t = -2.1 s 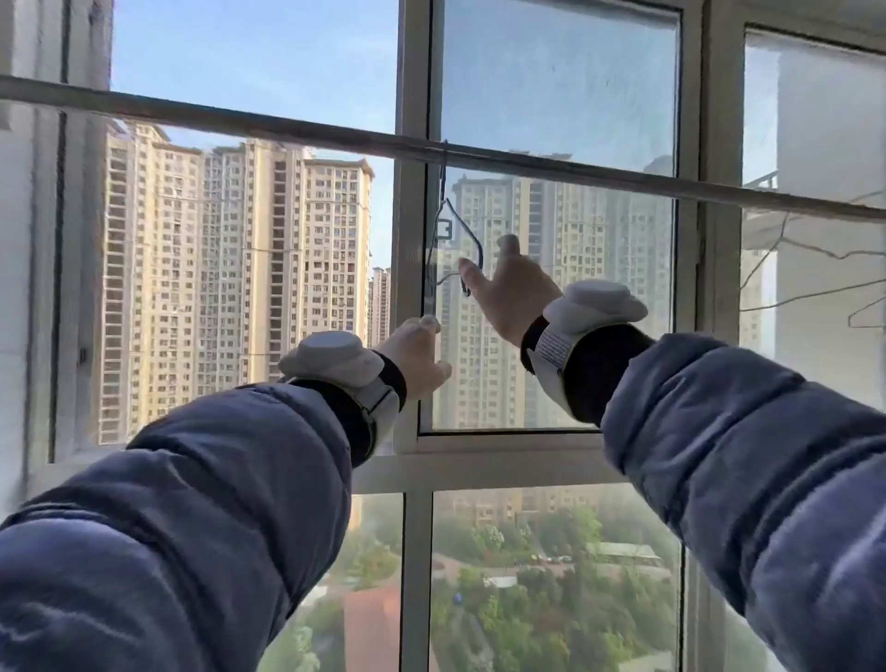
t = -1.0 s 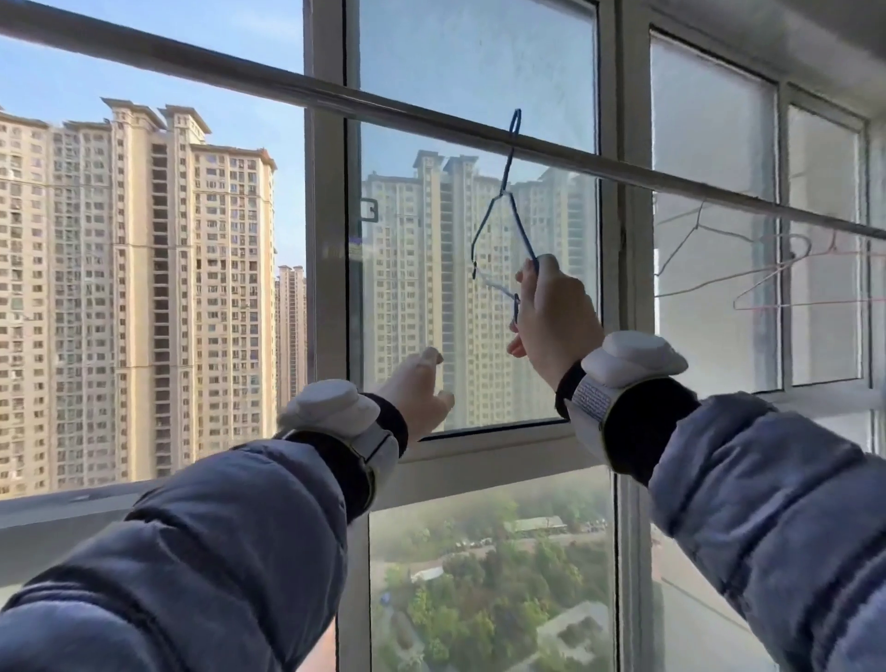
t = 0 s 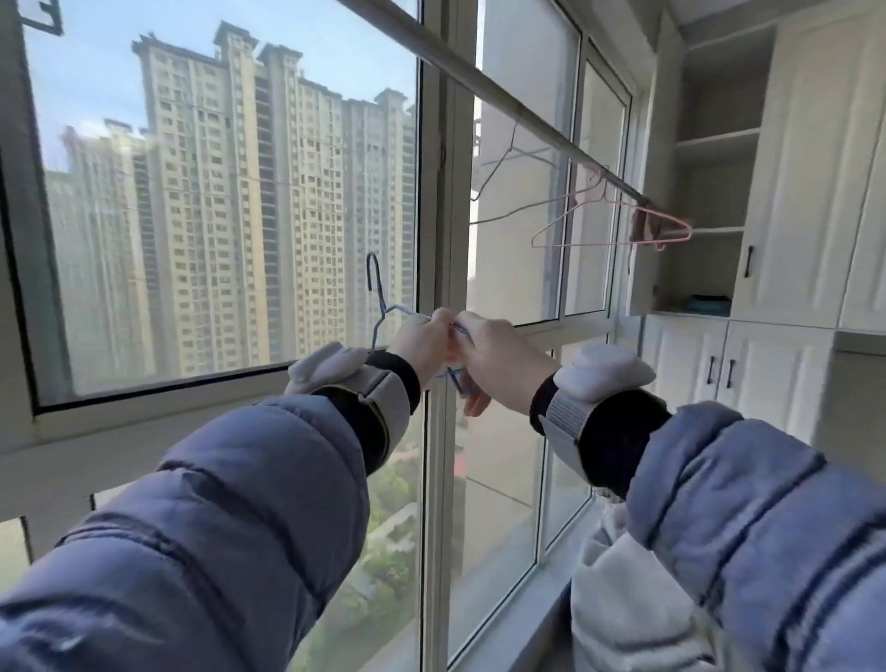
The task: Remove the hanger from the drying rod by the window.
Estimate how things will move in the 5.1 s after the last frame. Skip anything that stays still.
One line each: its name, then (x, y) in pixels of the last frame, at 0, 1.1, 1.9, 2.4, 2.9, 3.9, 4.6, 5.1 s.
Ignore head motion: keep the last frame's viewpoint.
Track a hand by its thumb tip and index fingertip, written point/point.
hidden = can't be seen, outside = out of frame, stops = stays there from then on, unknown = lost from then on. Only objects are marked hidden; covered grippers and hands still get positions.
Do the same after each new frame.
blue plastic hanger: (408, 339) (488, 251) (509, 244) (524, 237) (567, 260) (597, 293) (603, 279) (609, 264)
pale pink wire hanger: (519, 180) (519, 180) (509, 191) (542, 173) (567, 250) (591, 282) (590, 272) (591, 256)
left hand: (442, 309)/(453, 342) (516, 233)/(520, 244) (536, 225)/(529, 235) (552, 217)/(544, 229) (589, 244)/(595, 260) (621, 278)/(624, 291) (617, 267)/(618, 273) (623, 253)/(622, 258)
right hand: (450, 324)/(447, 349) (572, 183)/(583, 146) (570, 196)/(573, 208) (590, 176)/(581, 191) (618, 243)/(616, 258) (634, 287)/(630, 294) (662, 252)/(665, 245) (665, 222)/(665, 221)

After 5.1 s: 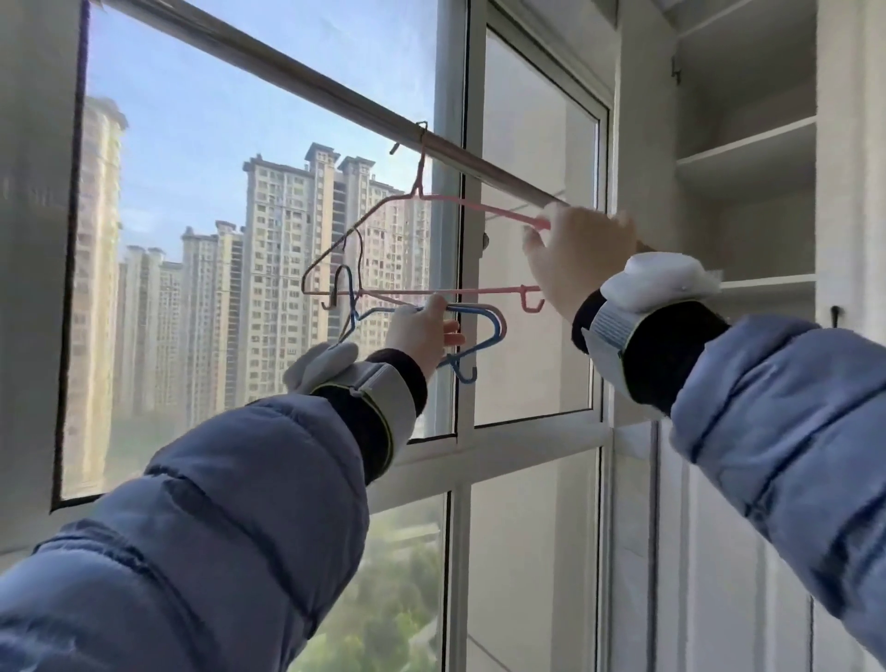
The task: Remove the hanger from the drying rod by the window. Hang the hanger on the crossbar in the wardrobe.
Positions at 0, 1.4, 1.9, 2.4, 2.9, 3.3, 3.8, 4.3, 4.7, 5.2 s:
blue plastic hanger: (399, 327) (460, 340) (563, 407) (648, 505) (793, 619) outside outside outside outside outside
pale pink wire hanger: (395, 310) (445, 326) (554, 378) (642, 480) (882, 611) outside outside outside outside outside
bright pink plastic hanger: (432, 247) (521, 269) (600, 387) (697, 523) outside outside outside outside outside outside
left hand: (438, 297)/(447, 311) (507, 308)/(517, 329) (617, 374)/(629, 397) (698, 481)/(725, 497) (851, 604)/(868, 624) outside outside outside outside outside
right hand: (533, 213)/(548, 215) (611, 226)/(602, 236) (666, 345)/(648, 354) (739, 466)/(733, 495) (874, 563)/(884, 635) outside outside outside outside outside

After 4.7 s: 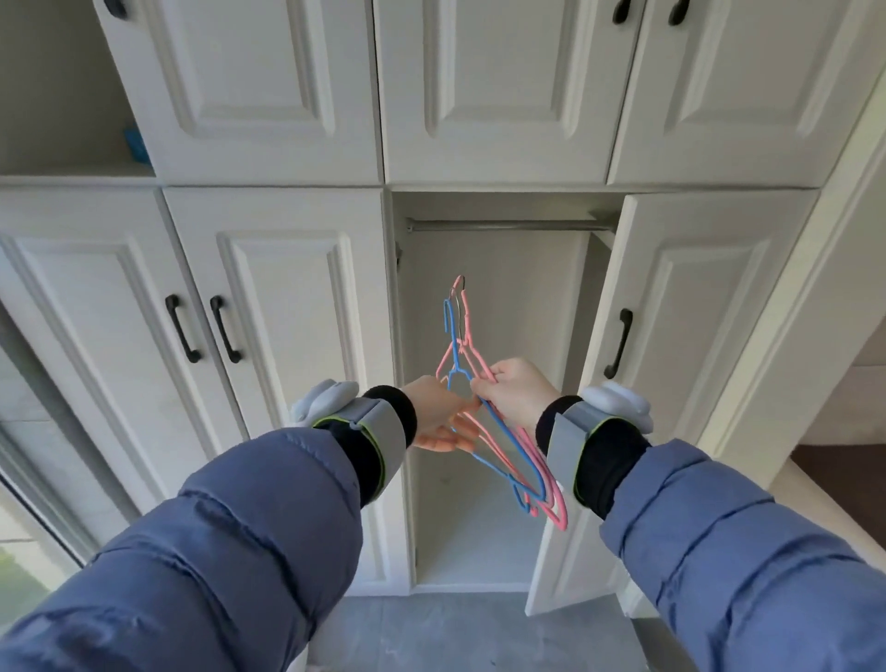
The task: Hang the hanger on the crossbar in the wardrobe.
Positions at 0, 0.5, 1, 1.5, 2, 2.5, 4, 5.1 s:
blue plastic hanger: (473, 416) (474, 349) (458, 314) (465, 287) (474, 287) (471, 280) (456, 276) (455, 283)
pale pink wire hanger: (485, 418) (482, 353) (466, 319) (471, 291) (481, 293) (483, 287) (494, 278) (481, 280)
bright pink plastic hanger: (491, 409) (488, 338) (486, 299) (500, 276) (517, 283) (502, 271) stops
left hand: (472, 406)/(474, 419) (470, 321)/(478, 328) (455, 286)/(462, 293) (462, 261)/(466, 267) (473, 259)/(476, 264) (470, 253)/(472, 260) (454, 244)/(454, 252) (455, 257)/(457, 263)
right hand: (481, 383)/(481, 402) (471, 321)/(475, 326) (483, 280)/(478, 285) (500, 255)/(495, 258) (507, 267)/(510, 276) (473, 250)/(474, 270) (497, 257)/(487, 266) (481, 258)/(477, 267)

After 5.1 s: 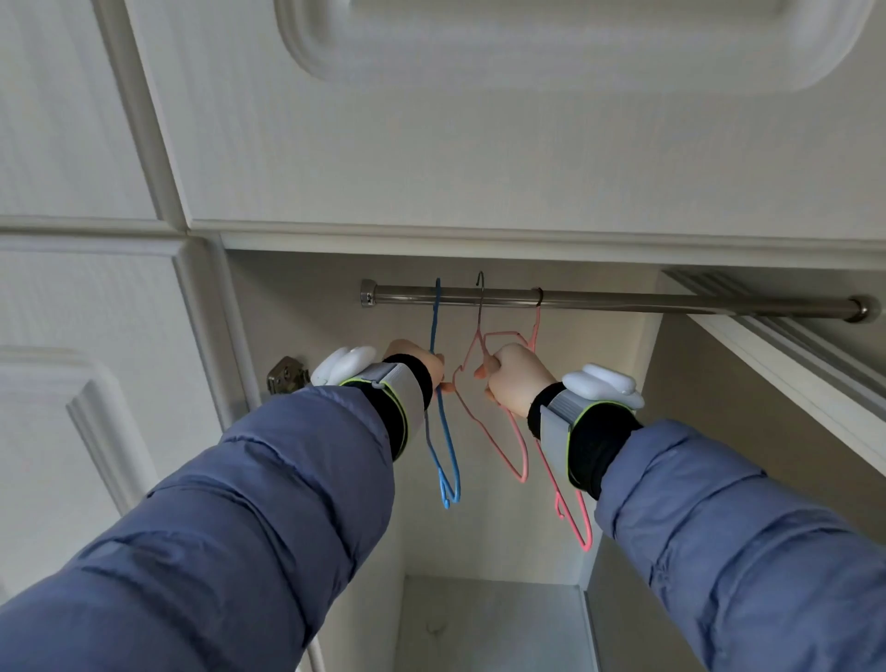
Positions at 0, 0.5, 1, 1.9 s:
blue plastic hanger: (439, 409) (429, 405) (419, 401) (400, 436)
pale pink wire hanger: (489, 402) (485, 399) (485, 407) (464, 422)
right hand: (490, 363)/(484, 374) (492, 379)/(486, 387) (478, 379)/(503, 368) (456, 463)/(480, 416)

